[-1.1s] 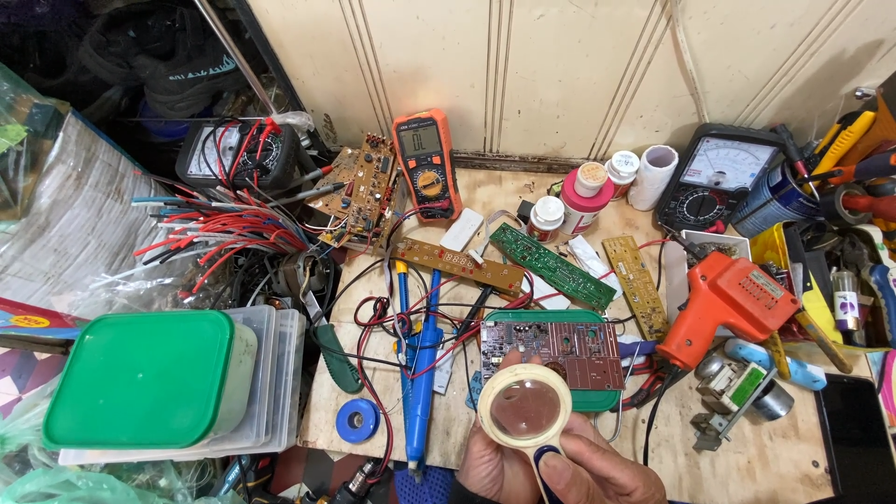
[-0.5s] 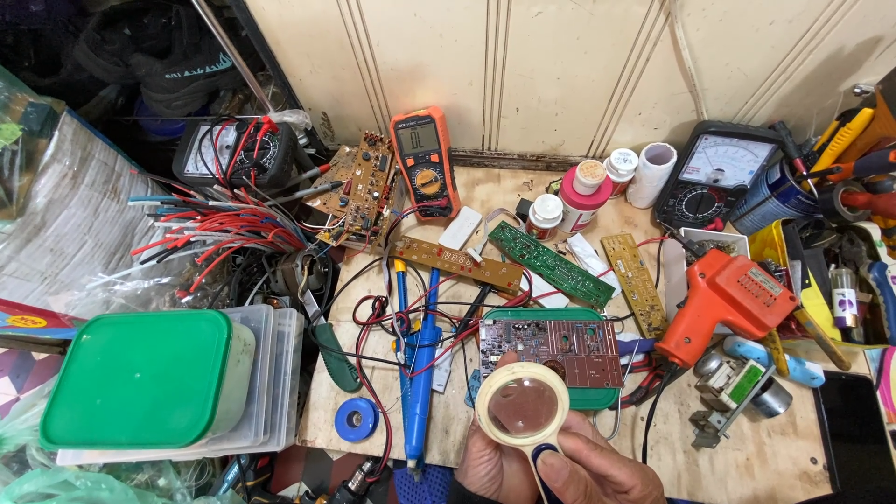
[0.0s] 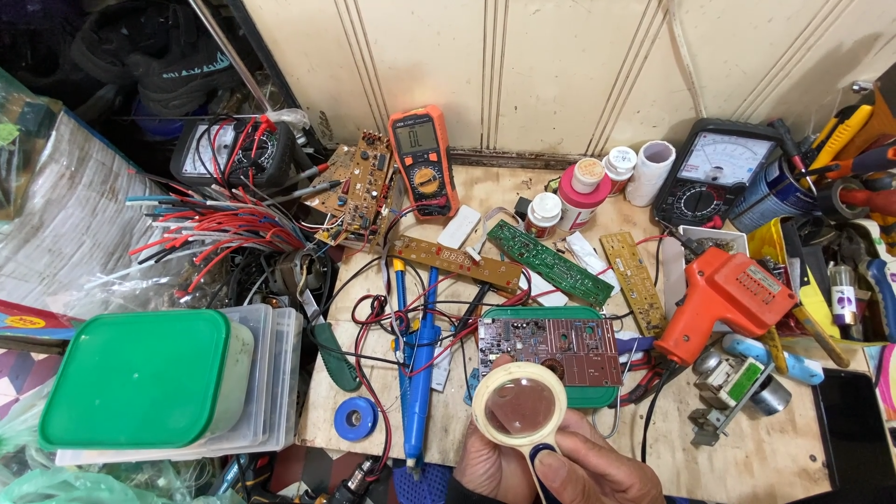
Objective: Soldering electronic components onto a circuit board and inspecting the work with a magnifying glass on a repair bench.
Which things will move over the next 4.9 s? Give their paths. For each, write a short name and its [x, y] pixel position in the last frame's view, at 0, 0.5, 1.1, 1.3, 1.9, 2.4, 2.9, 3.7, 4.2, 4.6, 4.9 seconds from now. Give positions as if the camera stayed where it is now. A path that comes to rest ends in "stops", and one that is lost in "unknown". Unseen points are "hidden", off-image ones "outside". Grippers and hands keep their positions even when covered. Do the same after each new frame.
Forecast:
cream-rimmed magnifying glass: [519, 405] [519, 405] [519, 406] [523, 406] [526, 407] [531, 405] [530, 405] [534, 405] stops

